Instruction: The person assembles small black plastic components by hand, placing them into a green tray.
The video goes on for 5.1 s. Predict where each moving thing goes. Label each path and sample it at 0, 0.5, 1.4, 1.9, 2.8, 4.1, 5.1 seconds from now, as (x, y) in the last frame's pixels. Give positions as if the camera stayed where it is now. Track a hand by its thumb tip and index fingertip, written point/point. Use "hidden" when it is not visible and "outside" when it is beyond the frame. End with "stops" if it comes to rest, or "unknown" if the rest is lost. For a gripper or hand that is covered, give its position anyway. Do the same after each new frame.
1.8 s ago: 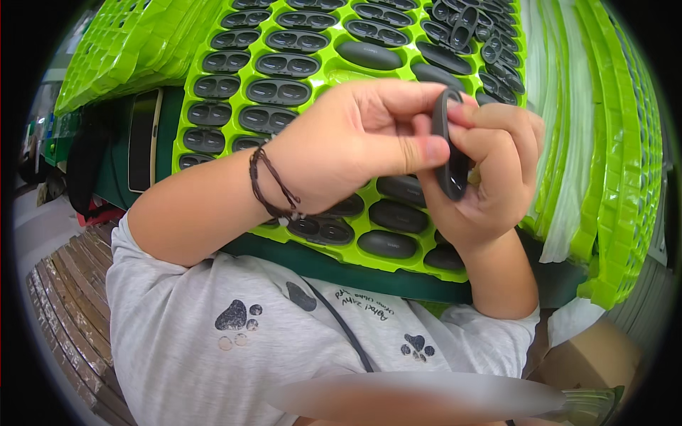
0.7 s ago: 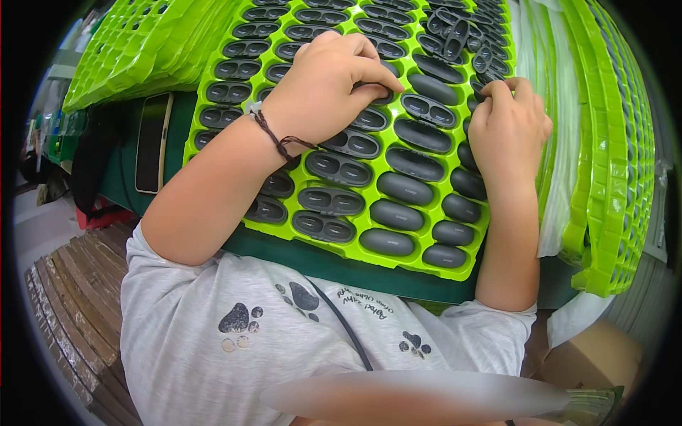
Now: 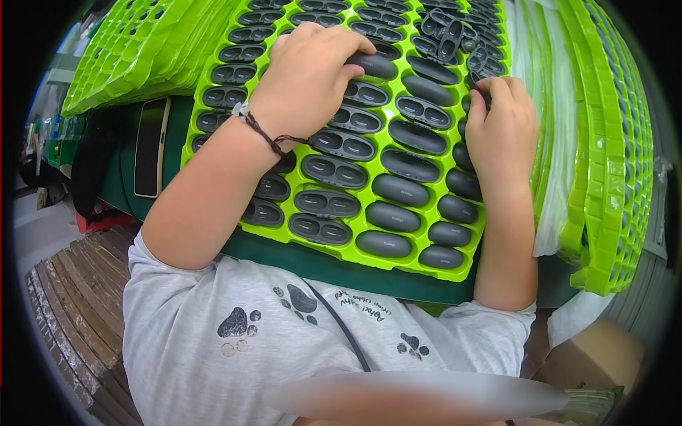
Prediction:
black oval case shell: (370, 65) (386, 34) (390, 60) (405, 79) (394, 95) (403, 100) (397, 115)
black two-socket earbud insert: hidden (482, 88) (492, 75) (423, 92) (415, 128) (417, 113) (407, 118)
left hand: (354, 70)/(369, 49) (366, 49)/(373, 19) (386, 60)/(407, 28) (405, 96)/(425, 44) (401, 120)/(428, 74) (398, 113)/(410, 92) (397, 103)/(413, 96)
right hand: (479, 94)/(484, 91) (487, 108)/(481, 94) (534, 87)/(515, 82) (405, 139)/(426, 130) (428, 118)/(436, 89) (425, 119)/(436, 113) (419, 119)/(425, 111)

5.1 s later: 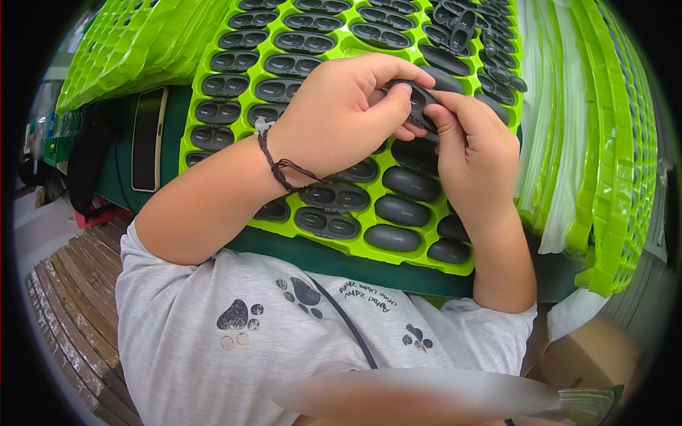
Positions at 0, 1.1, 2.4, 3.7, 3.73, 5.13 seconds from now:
black oval case shell: (413, 106) (421, 112) (387, 51) hidden hidden (368, 57)
black two-socket earbud insert: (419, 109) (428, 124) (387, 51) hidden hidden (368, 57)
bunch of black earbud inserts: (456, 26) (456, 26) (461, 17) (525, 123) (525, 123) hidden
left hand: (410, 93)/(425, 86) (421, 114)/(428, 96) (361, 42)/(360, 38) (406, 86)/(409, 75) (414, 77)/(415, 65) outside
right hand: (431, 111)/(438, 103) (445, 111)/(446, 105) (444, 12)/outside (522, 136)/(537, 129) (522, 135)/(537, 129) (457, 33)/(470, 18)

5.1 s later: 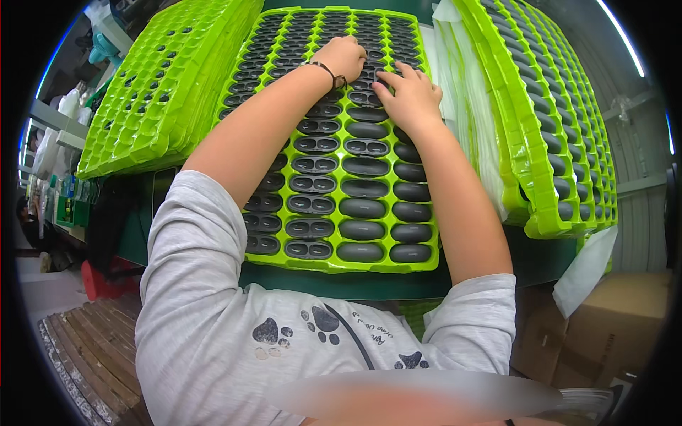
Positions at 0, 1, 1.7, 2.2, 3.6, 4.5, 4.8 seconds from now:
black oval case shell: (367, 130) (367, 130) (367, 130) (367, 130) (351, 152) (351, 171) (351, 174)
black two-socket earbud insert: hidden hidden (451, 131) (427, 102) (367, 171) (355, 177) (356, 179)
left hand: (361, 60)/(362, 56) (409, 116)/(413, 94) (448, 133)/(450, 119) (379, 106)/(381, 93) (347, 169)/(347, 118) (342, 181)/(353, 156) (342, 172)/(354, 155)
right hand: (376, 87)/(385, 71) (443, 119)/(445, 106) (502, 118)/(479, 99) (435, 117)/(432, 111) (375, 169)/(380, 154) (369, 178)/(375, 158) (368, 175)/(368, 164)

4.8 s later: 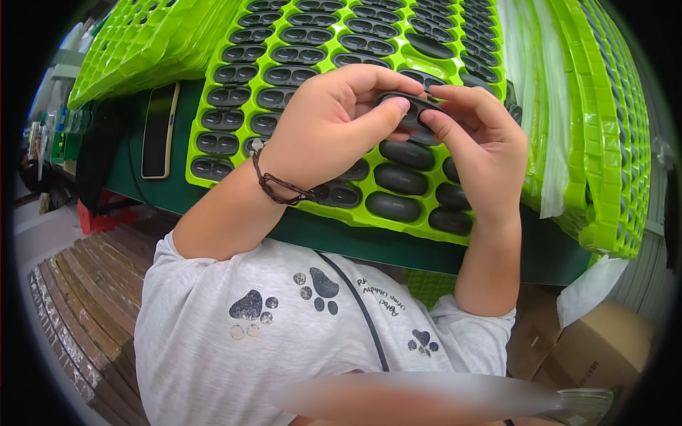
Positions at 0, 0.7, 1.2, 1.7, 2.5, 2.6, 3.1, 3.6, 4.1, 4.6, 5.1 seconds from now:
black oval case shell: (411, 112) (408, 116) (419, 111) (432, 104) (439, 104) (447, 108) (460, 141) (449, 156) (459, 142) (448, 141) (458, 132)
black two-socket earbud insert: (415, 120) (410, 121) (419, 115) (431, 110) (439, 104) (447, 108) (465, 142) (455, 156) (463, 142) (453, 141) (461, 127)
left hand: (400, 106)/(418, 89) (400, 107)/(419, 97) (414, 107)/(420, 87) (432, 101)/(438, 83) (435, 71)/(444, 66) (425, 55)/(436, 64) (445, 108)/(479, 118) (441, 129)/(459, 114) (441, 97)/(483, 112) (432, 94)/(476, 99) (438, 143)/(445, 89)
right hand: (429, 119)/(433, 105) (429, 119)/(440, 120) (426, 118)/(428, 110) (438, 110)/(442, 110) (459, 100)/(461, 84) (430, 116)/(448, 88) (448, 131)/(467, 119) (419, 136)/(460, 156) (447, 129)/(468, 121) (445, 139)/(461, 104) (437, 164)/(464, 125)

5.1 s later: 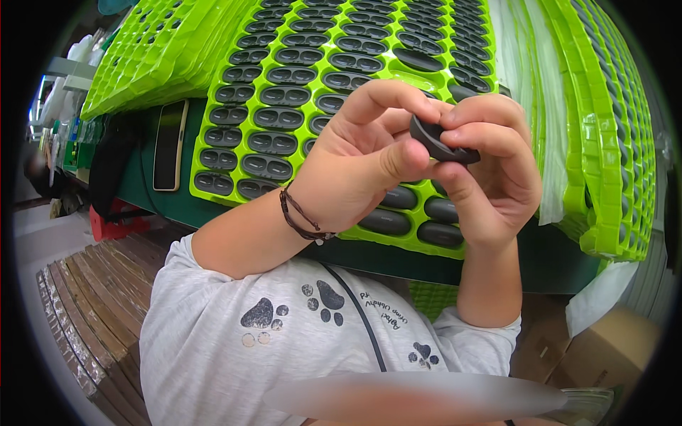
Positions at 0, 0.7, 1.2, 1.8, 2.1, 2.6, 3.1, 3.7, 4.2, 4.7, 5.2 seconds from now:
black oval case shell: (442, 143) (431, 134) (452, 148) (447, 141) (398, 108) (344, 82) (288, 61) (374, 33) (401, 40) hidden hidden
left hand: (421, 154)/(426, 101) (430, 163)/(426, 118) (463, 181)/(460, 156) (467, 175)/(457, 152) (426, 135)/(420, 105) unknown
right hand: (424, 174)/(448, 135) (429, 160)/(448, 131) (459, 163)/(486, 140) (464, 155)/(478, 135) (512, 93)/(512, 83) (497, 93)/(507, 92) (487, 88)/(503, 88) stops

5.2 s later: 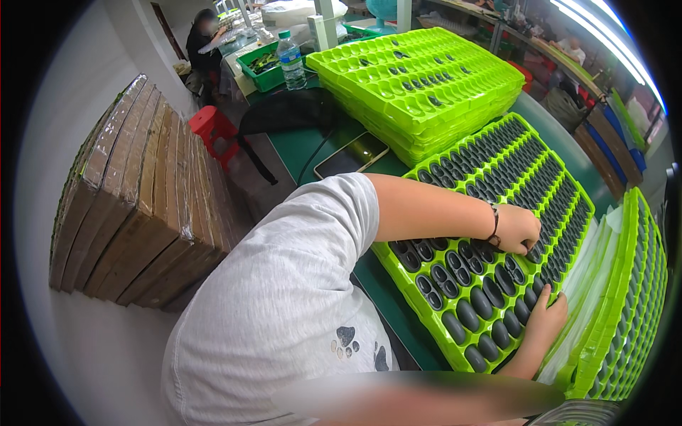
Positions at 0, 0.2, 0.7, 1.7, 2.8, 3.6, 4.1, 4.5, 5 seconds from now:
black oval case shell: (532, 252) (532, 252) (532, 252) (532, 252) (515, 289) (500, 282) (505, 277) (499, 276) (499, 278)
black two-socket earbud insert: hidden hidden (578, 297) (547, 281) (534, 291) (497, 290) (504, 284) stops
right hand: (549, 288)/(561, 296) (549, 288)/(562, 296) (556, 291)/(575, 293) (549, 298)/(554, 288) (546, 291)/(555, 290) (510, 289)/(525, 273) (512, 287)/(520, 279) (507, 286)/(511, 280) (506, 285)/(511, 279)

